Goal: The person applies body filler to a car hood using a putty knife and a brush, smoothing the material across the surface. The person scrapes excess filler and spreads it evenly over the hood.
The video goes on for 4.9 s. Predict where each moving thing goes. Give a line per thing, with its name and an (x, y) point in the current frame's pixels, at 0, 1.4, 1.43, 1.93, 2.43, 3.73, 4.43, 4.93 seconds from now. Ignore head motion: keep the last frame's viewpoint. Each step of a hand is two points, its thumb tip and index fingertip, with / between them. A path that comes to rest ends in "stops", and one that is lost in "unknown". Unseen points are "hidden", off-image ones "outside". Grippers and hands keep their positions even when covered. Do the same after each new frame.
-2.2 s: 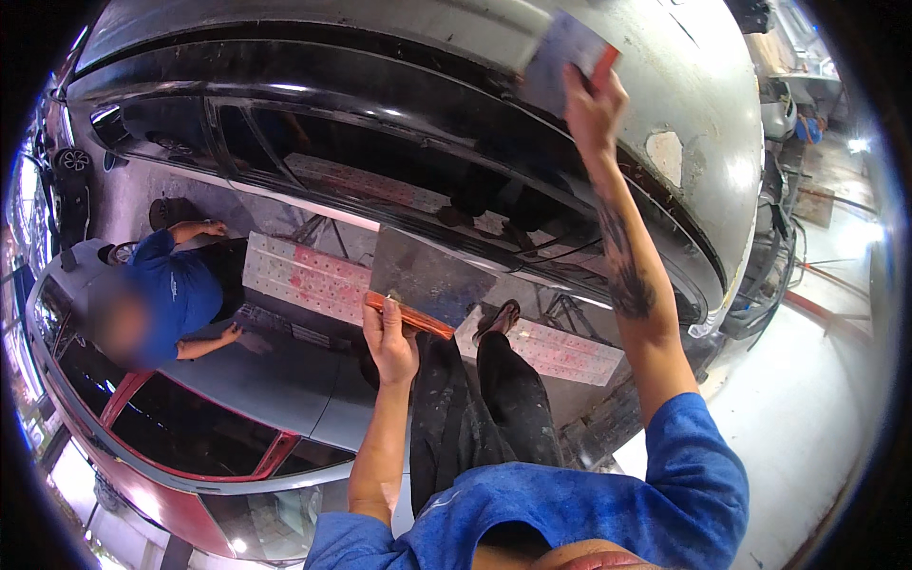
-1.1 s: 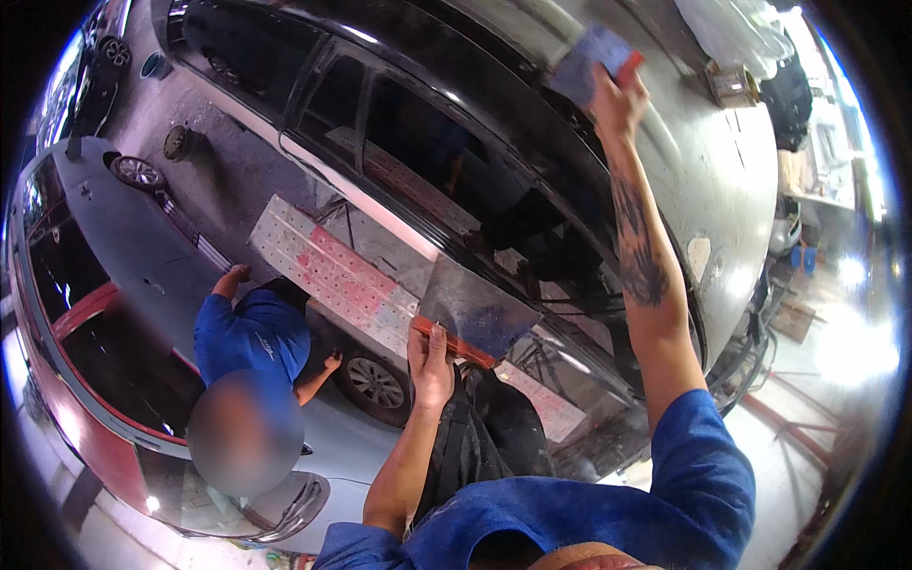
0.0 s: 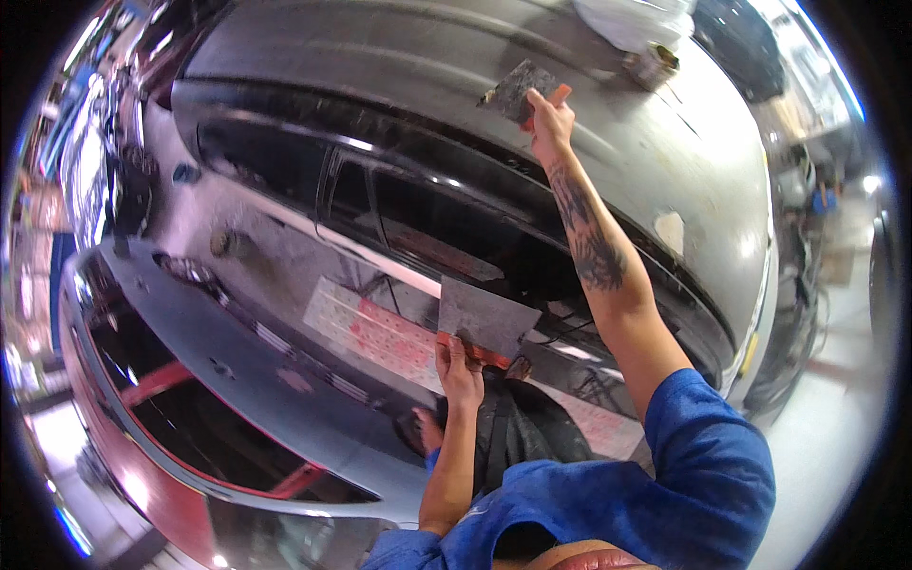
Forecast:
metal scraper with orange handle: (482, 323) (650, 238) (652, 238) (634, 209) (624, 187) outside outside outside
metal scraper with orange handle: (524, 94) (706, 275) (707, 270) (678, 277) (691, 254) (628, 194) (596, 191) (594, 192)
left hand: (450, 338)/(453, 328) (615, 214)/(619, 212) (620, 215)/(624, 213) (601, 204)/(607, 202) (597, 168)/(609, 158) outside outside outside
right hand: (534, 94)/(537, 98) (694, 289)/(697, 280) (688, 291)/(692, 280) (655, 294)/(670, 274) (664, 266)/(680, 252) (625, 195)/(629, 200) (598, 204)/(615, 205) (596, 206)/(612, 207)

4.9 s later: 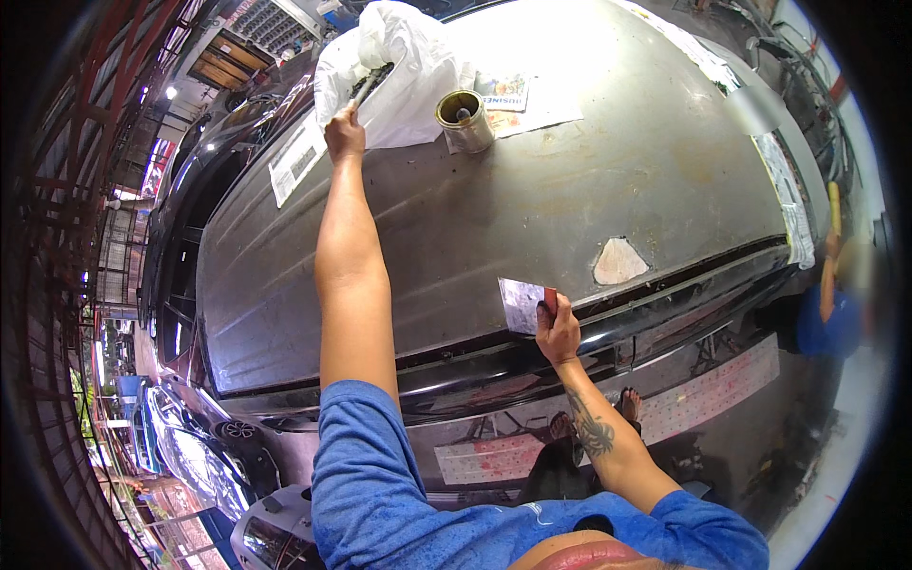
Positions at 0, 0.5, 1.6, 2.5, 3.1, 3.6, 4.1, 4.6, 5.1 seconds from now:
metal scraper with orange handle: (366, 90) (303, 142) (425, 309) (417, 268) stops
metal scraper with orange handle: (526, 306) (527, 301) (651, 290) (494, 241) (445, 260) stops
yellow paintbrush with black handle tip: (462, 114) (462, 114) hidden hidden hidden (478, 98) (495, 90) (492, 100) (639, 173)
left hand: (353, 110)/(354, 101) (306, 157)/(303, 156) (422, 319)/(398, 322) (416, 322)/(386, 328) (439, 324)/(405, 328) (452, 316)/(413, 321) (455, 312)/(417, 316) (449, 319)/(412, 321) (441, 320)/(407, 323)
right hand: (541, 307)/(554, 293) (545, 299)/(556, 287) (661, 286)/(663, 280) (503, 223)/(513, 211) (461, 109)/(473, 95) (483, 87)/(498, 84) (517, 65)/(523, 73) (549, 87)/(540, 90) (696, 185)/(681, 188)

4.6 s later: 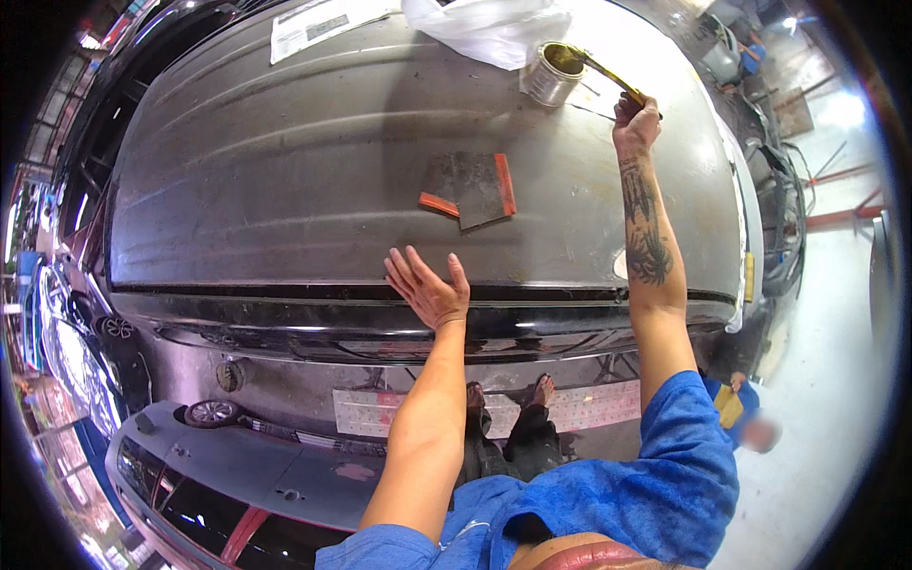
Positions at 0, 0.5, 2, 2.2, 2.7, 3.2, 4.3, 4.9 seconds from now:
yellow paintbrush with black handle tip: (606, 74) (696, 204) (668, 274) (640, 274) (649, 280) (648, 274) (678, 278) (648, 268)
left hand: (452, 257)/(408, 246) (444, 255)/(401, 246) (438, 253)/(394, 246) (437, 252)/(394, 246) (436, 251)/(392, 245) (435, 252)/(391, 245) (432, 250)/(388, 245) (453, 256)/(405, 249)
right hand: (644, 94)/(634, 91) (722, 236)/(712, 232) (685, 281)/(682, 277) (669, 283)/(665, 278) (674, 286)/(670, 282) (670, 282)/(666, 277) (697, 290)/(693, 285) (679, 283)/(676, 272)

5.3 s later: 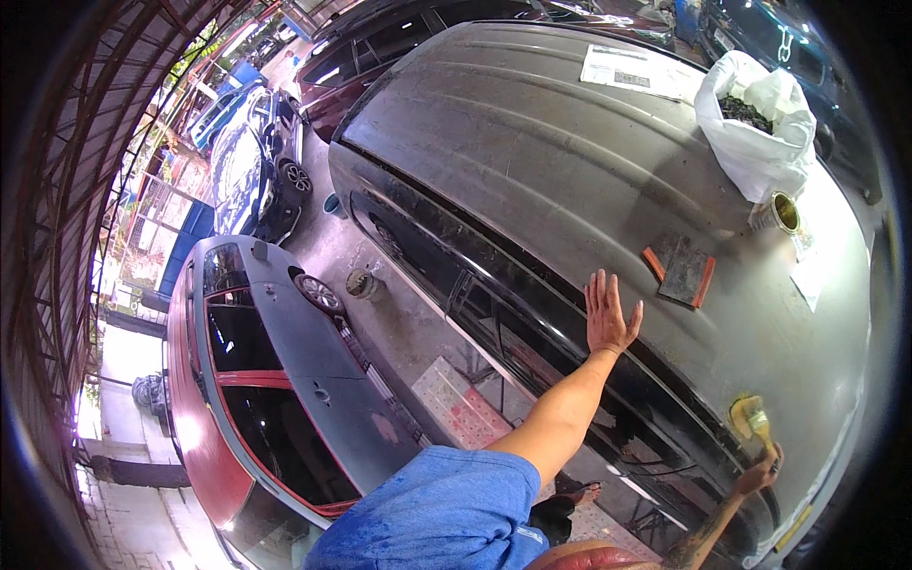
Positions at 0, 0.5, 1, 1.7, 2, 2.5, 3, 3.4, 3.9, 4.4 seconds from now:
yellow paintbrush with black handle tip: (762, 430) (784, 431) (754, 433) (754, 421) (742, 428) (745, 441) (754, 427) (767, 422) (771, 421) (769, 429)
left hand: (640, 302)/(612, 272) (641, 303)/(614, 272) (630, 299)/(606, 269) (634, 301)/(609, 271) (635, 301)/(612, 272) (632, 298)/(609, 269) (626, 300)/(615, 277) outside unknown
right hand: (776, 451)/(775, 445) (783, 453)/(790, 445) (739, 454)/(754, 442) (738, 440)/(752, 426) (727, 452)/(741, 438) (730, 459)/(745, 449) (749, 441)/(758, 434) (774, 433)/(771, 429) (780, 432)/(773, 432) (779, 445)/(772, 443)

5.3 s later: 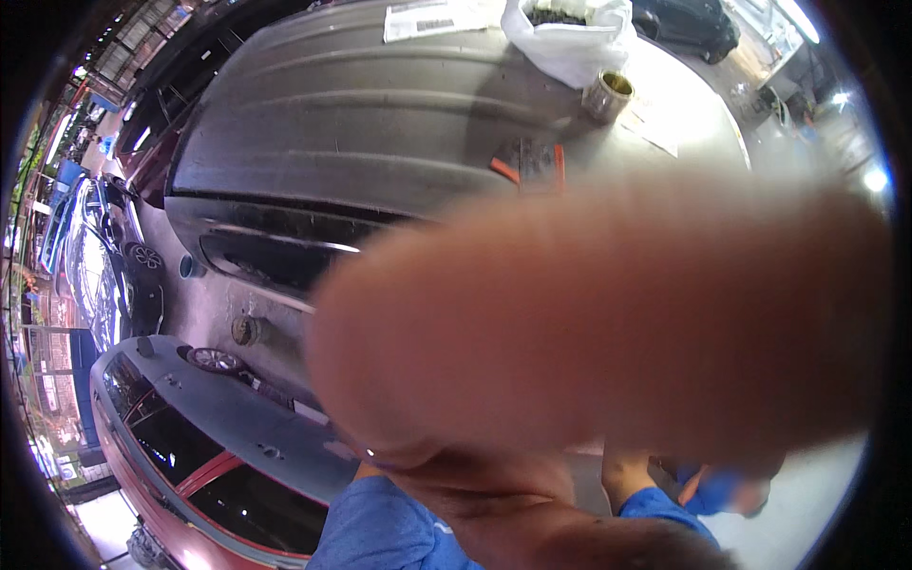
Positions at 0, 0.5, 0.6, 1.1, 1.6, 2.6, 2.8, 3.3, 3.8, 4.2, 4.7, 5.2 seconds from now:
metal scraper with orange handle: (542, 162) (542, 162) (542, 162) (542, 162) (542, 162) (542, 162) (542, 162) (542, 162) (542, 162) (518, 162) (528, 164) (513, 164)
yellow paintbrush with black handle tip: (664, 263) (651, 264) (649, 264) (681, 256) (656, 259) (662, 251) (631, 242) (644, 256) (667, 260) (656, 243) (649, 259) (659, 261)
left hand: (638, 459)/(691, 385) (465, 424)/(442, 307) (411, 380)/(364, 242) (487, 209)/(487, 192) (594, 266)/(597, 253) (660, 248)/(659, 246) (638, 245)/(638, 242) (652, 264)/(653, 257) (590, 184)/(575, 162) (549, 162)/(541, 160) (520, 171)/(517, 162) (492, 166)/(508, 154)
right hand: (658, 287)/(654, 276) (671, 294)/(665, 283) (673, 292)/(665, 283) (693, 271)/(691, 265) (651, 267)/(659, 259) (613, 424)/(610, 422) (618, 421)/(614, 420) (660, 302)/(674, 288) (667, 255)/(673, 253) (657, 251)/(663, 247) (656, 264)/(660, 260) (664, 263)/(667, 257)

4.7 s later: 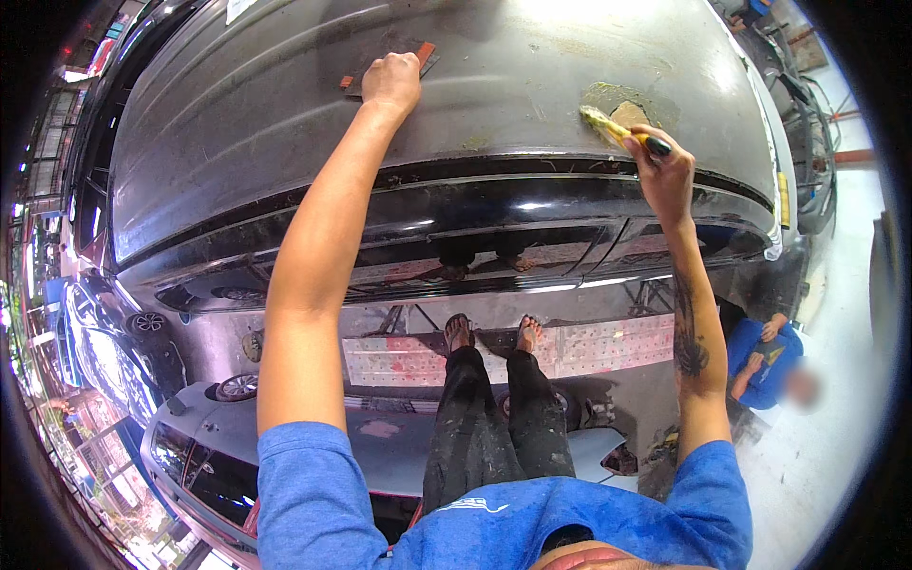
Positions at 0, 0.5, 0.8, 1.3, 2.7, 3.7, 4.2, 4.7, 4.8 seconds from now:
metal scraper with orange handle: (409, 66) (389, 74) (365, 42) (317, 47) (422, 136) (362, 142) (375, 146) stops
yellow paintbrush with black handle tip: (621, 131) (638, 131) (614, 133) (631, 142) (652, 125) (644, 150) (657, 121) (633, 133) (648, 148)
left hand: (409, 78)/(404, 70) (372, 87)/(385, 66) (354, 56)/(369, 28) (299, 48)/(299, 42) (409, 133)/(395, 117) (351, 160)/(336, 157) (362, 169)/(347, 164) stops
right hand: (634, 135)/(639, 128) (645, 131)/(648, 123) (630, 138)/(635, 130) (641, 150)/(645, 138) (655, 133)/(660, 125) (648, 155)/(656, 144) (654, 139)/(661, 129) (644, 147)/(647, 133) (653, 154)/(657, 140)

